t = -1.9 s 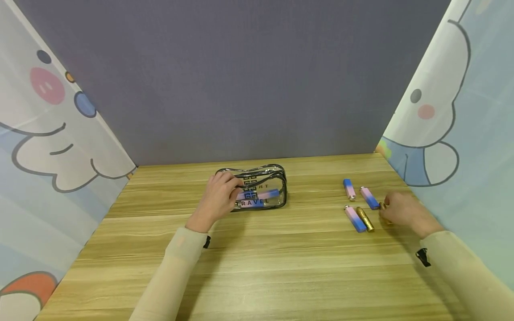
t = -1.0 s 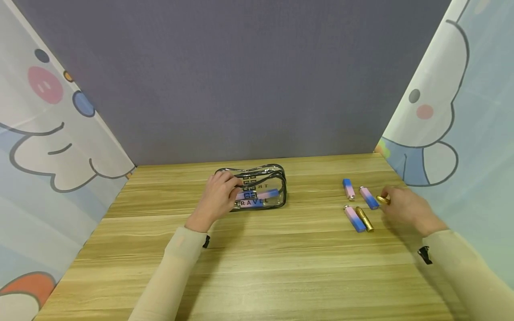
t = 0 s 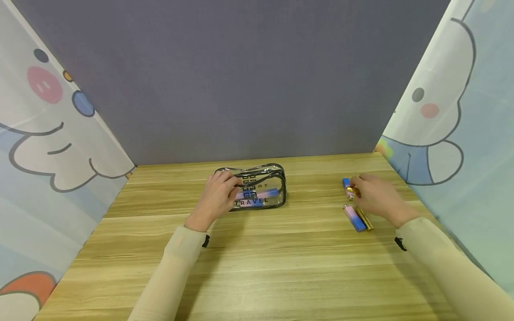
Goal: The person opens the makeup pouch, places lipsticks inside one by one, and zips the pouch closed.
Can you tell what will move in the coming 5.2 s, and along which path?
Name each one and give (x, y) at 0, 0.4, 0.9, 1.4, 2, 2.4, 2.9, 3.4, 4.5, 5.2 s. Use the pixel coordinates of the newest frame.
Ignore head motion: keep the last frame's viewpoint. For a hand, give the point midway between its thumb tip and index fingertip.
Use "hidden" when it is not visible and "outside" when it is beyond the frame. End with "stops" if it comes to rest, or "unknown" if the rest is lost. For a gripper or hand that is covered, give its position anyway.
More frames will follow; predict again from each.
gold lipstick: (354, 191) (336, 189) (317, 187) (304, 182) (292, 173) (284, 167) (275, 162) (264, 162) (254, 170) (254, 176)
right hand: (357, 195) (341, 194) (322, 191) (309, 185) (295, 175) (285, 170) (275, 164) (262, 163) (251, 173) (251, 174)

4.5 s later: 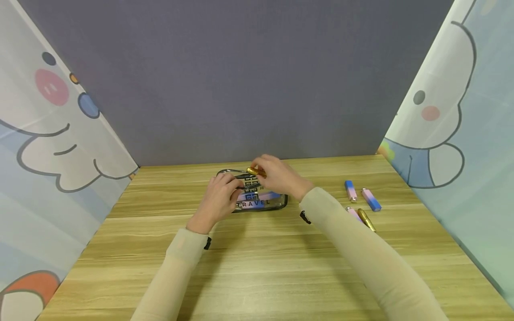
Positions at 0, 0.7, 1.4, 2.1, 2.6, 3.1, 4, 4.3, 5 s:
gold lipstick: (256, 171) (256, 177) (270, 200) stops
gold lipstick: (366, 220) (366, 220) (366, 220) (366, 220) (366, 220) (366, 220) (365, 217) (365, 215) (360, 206)
right hand: (252, 174) (253, 175) (260, 174) (288, 175) (315, 184) (338, 195) (366, 216) (370, 223) (362, 212)

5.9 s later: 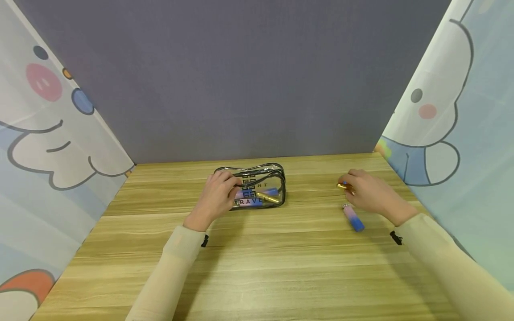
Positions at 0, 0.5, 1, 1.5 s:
gold lipstick: (345, 187) (328, 175) (312, 167) (297, 160)
right hand: (346, 189) (327, 178) (308, 169) (292, 161)

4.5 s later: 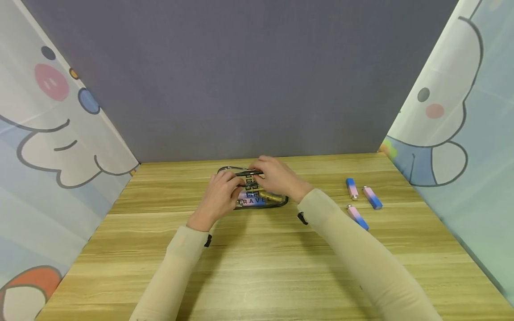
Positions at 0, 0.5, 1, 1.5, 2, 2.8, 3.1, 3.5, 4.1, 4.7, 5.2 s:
pink and blue lipstick: (373, 198) (373, 198) (373, 198) hidden hidden (370, 196) (369, 196) (369, 193) (367, 188) (351, 186) (338, 183)
right hand: (249, 175) (256, 174) (283, 168) (312, 173) (340, 180) (369, 190) (373, 194) (374, 197) (369, 190) (353, 189) (340, 186)

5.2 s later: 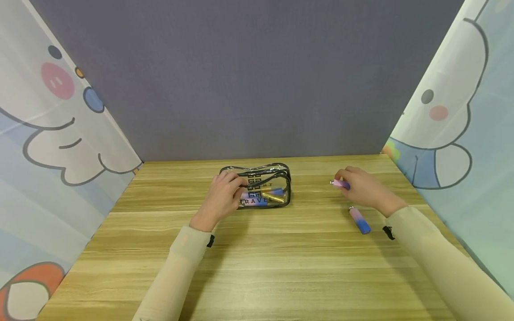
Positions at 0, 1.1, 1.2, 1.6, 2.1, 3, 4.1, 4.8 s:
pink and blue lipstick: (341, 184) (310, 175) (307, 174) (296, 170) (286, 164) (269, 158) (258, 167) (254, 177)
right hand: (342, 187) (310, 177) (307, 176) (295, 172) (283, 166) (264, 159) (251, 168) (253, 173)

